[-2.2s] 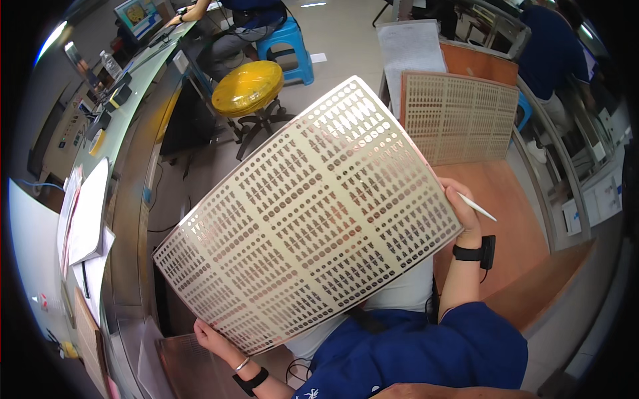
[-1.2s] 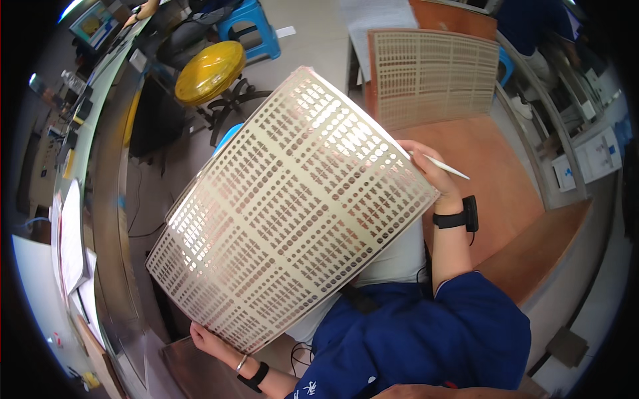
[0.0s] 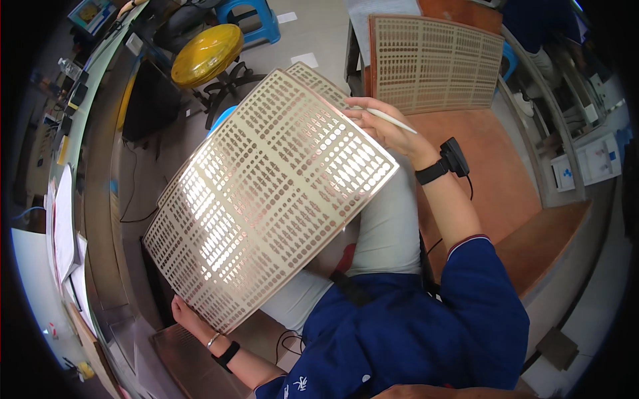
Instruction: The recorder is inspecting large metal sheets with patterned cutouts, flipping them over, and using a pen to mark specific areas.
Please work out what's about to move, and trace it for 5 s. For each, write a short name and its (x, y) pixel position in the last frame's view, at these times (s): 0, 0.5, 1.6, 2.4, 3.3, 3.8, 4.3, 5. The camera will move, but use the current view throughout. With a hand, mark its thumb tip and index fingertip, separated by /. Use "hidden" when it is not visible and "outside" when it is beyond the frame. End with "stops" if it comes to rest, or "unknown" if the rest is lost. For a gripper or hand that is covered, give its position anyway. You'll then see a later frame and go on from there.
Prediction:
patterned metal sheet: (262, 195) (267, 188) (280, 171) (287, 167) stops
white pen: (387, 119) (386, 139) (410, 159) (409, 165) stops
left hand: (175, 296)/(182, 293) (171, 286)/(173, 284) (326, 228)/(328, 205) (312, 180)/(311, 159) (315, 182)/(313, 161) unknown
right hand: (365, 112)/(348, 103) (363, 127)/(350, 117) (389, 168)/(387, 165) stops

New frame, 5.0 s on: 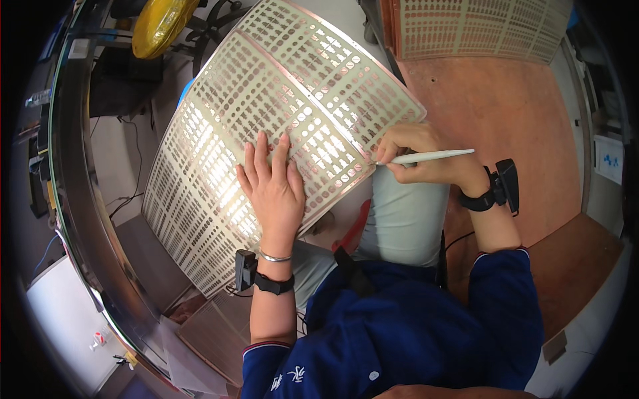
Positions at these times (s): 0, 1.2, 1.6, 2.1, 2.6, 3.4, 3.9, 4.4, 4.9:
patterned metal sheet: (250, 156) (249, 156) (248, 156) (245, 159) (243, 160) (238, 162) (233, 170) (242, 167) (213, 198)
white pen: (427, 157) (427, 147) (428, 149) (430, 154) (428, 156) (422, 154) (441, 123) (443, 124) (337, 124)
right hand: (392, 164)/(390, 159) (392, 157)/(387, 153) (393, 160)/(389, 157) (397, 163)/(391, 160) (396, 166)/(390, 163) (390, 167)/(385, 161) (406, 134)/(401, 129) (406, 92)/(391, 79) (319, 107)/(312, 76)

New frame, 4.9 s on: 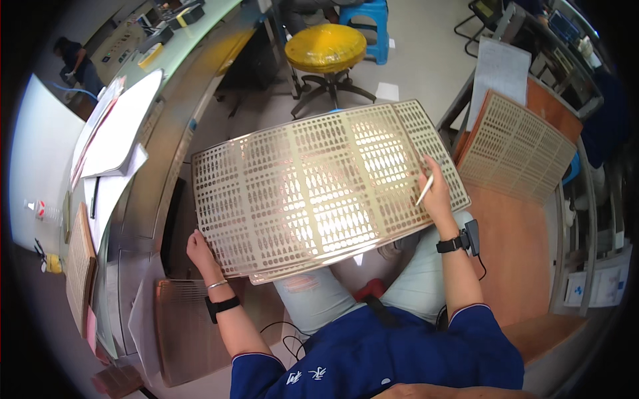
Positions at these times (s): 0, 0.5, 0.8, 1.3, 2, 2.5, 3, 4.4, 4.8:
patterned metal sheet: (308, 192) (292, 220) (301, 254) (424, 301) (542, 209) (542, 194) (521, 224) (525, 160) (525, 160)
patterned metal sheet: (434, 150) (434, 150) (434, 150) (434, 150) (434, 150) (434, 150) (353, 181) (339, 188) (351, 194)
white pen: (425, 190) (473, 173) (520, 195) (515, 218) (504, 250) (542, 279) (536, 256) (454, 199) (488, 177)
left hand: (198, 229)/(205, 231) (202, 233)/(208, 230) (205, 236)/(208, 229) (243, 234)/(242, 220) (263, 209)/(271, 194) (327, 213)/(328, 189) (284, 225)/(283, 209) (224, 237)/(229, 232) (220, 239)/(236, 226)
right hand: (422, 176)/(426, 157) (459, 157)/(450, 154) (511, 169)/(506, 165) (492, 195)/(496, 169) (518, 216)/(496, 182) (547, 241)/(549, 226) (539, 240)/(541, 239) (450, 184)/(452, 171) (477, 165)/(475, 159)

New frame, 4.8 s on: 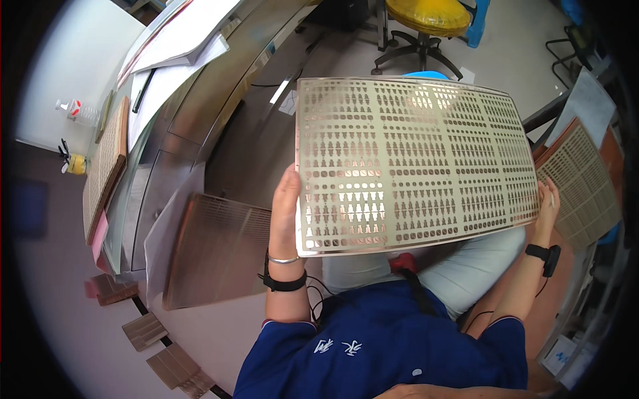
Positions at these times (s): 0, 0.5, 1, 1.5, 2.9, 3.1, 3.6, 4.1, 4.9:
patterned metal sheet: (424, 165) (436, 161) (440, 172) (446, 173) (467, 150) (467, 162) (469, 167) (468, 159) (483, 104)
white pen: (552, 199) (563, 225) (564, 243) (570, 249) (561, 240) (560, 235) (560, 226) (559, 228) (576, 226)
left hand: (294, 171)/(313, 160) (307, 203)/(313, 178) (292, 196)/(295, 176) (282, 192)/(283, 175) (398, 152)/(400, 126) (388, 152)/(395, 131) (378, 152)/(384, 132) (371, 152)/(381, 134) (338, 109)/(358, 98)
right hand: (547, 184)/(546, 176) (559, 209)/(556, 201) (563, 218)/(557, 214) (564, 230)/(562, 217) (559, 205)/(555, 180) (559, 206)/(557, 184) (561, 204)/(560, 185) (558, 206)/(557, 185) (578, 191)/(574, 178)

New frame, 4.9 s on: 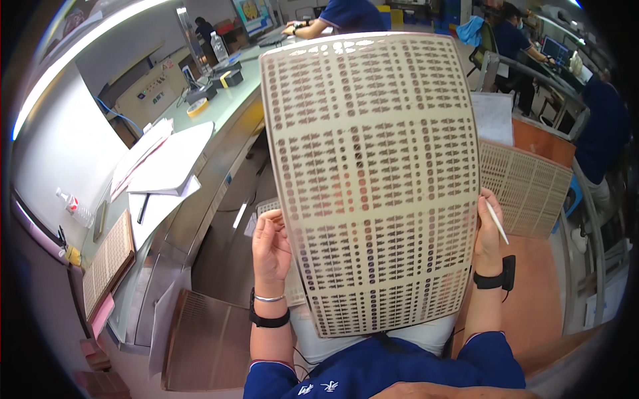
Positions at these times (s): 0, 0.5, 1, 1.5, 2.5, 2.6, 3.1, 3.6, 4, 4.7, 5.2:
patterned metal sheet: (374, 185) (363, 176) (349, 125) (383, 228) (391, 239) (391, 239) (394, 237) (380, 221) (379, 202) (385, 189) (382, 183)
white pen: (496, 221) (499, 218) (492, 189) (488, 196) (482, 205) (478, 203) (478, 197) (484, 206) (491, 210) (497, 209) (499, 210)
left hand: (268, 222)/(279, 212) (259, 213)/(259, 197) (258, 212)/(257, 198) (291, 229)/(306, 218) (306, 236)/(310, 223) (304, 239)/(308, 225) (302, 240)/(302, 228) (303, 254)/(296, 234) (304, 264)/(298, 241) stops
right hand: (482, 197)/(473, 191) (485, 191)/(478, 179) (482, 161)/(479, 152) (455, 155)/(442, 150) (462, 181)/(451, 174) (457, 180)/(450, 170) (466, 184)/(453, 172) (464, 196)/(454, 180) (471, 198)/(463, 180) (477, 196)/(467, 178) (478, 198)/(464, 180)

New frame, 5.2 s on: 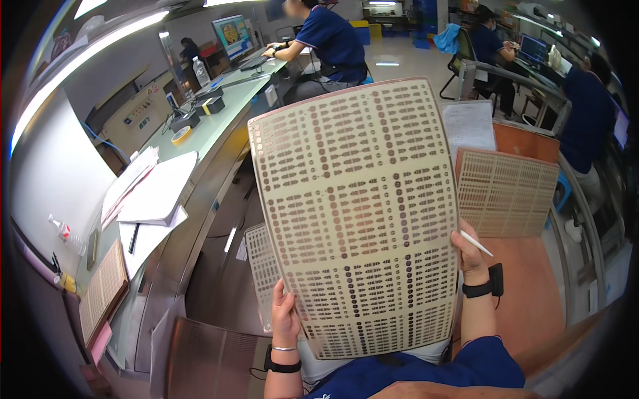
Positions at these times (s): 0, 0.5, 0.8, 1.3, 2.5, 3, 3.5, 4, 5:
patterned metal sheet: (359, 221) (362, 227) (376, 203) (360, 221) (362, 253) (347, 260) (346, 262) (330, 246) (384, 269)
white pen: (475, 243) (470, 240) (471, 240) (491, 252) (496, 256) (488, 249) (491, 248) (517, 239) hidden
left hand: (291, 294)/(285, 275) (286, 292)/(285, 271) (268, 298)/(282, 282) (277, 301)/(271, 283) (232, 309)/(238, 305) (229, 311)/(237, 309) (236, 305)/(239, 300) (228, 300)/(226, 294) (268, 295)/(262, 280)
right hand: (454, 233)/(441, 213) (450, 222)/(438, 210) (458, 214)/(450, 200) (479, 225)/(471, 215) (473, 244)/(462, 241) (469, 236)/(463, 236) (478, 232)/(471, 230) (508, 220)/(504, 211) (500, 243)/(481, 226)

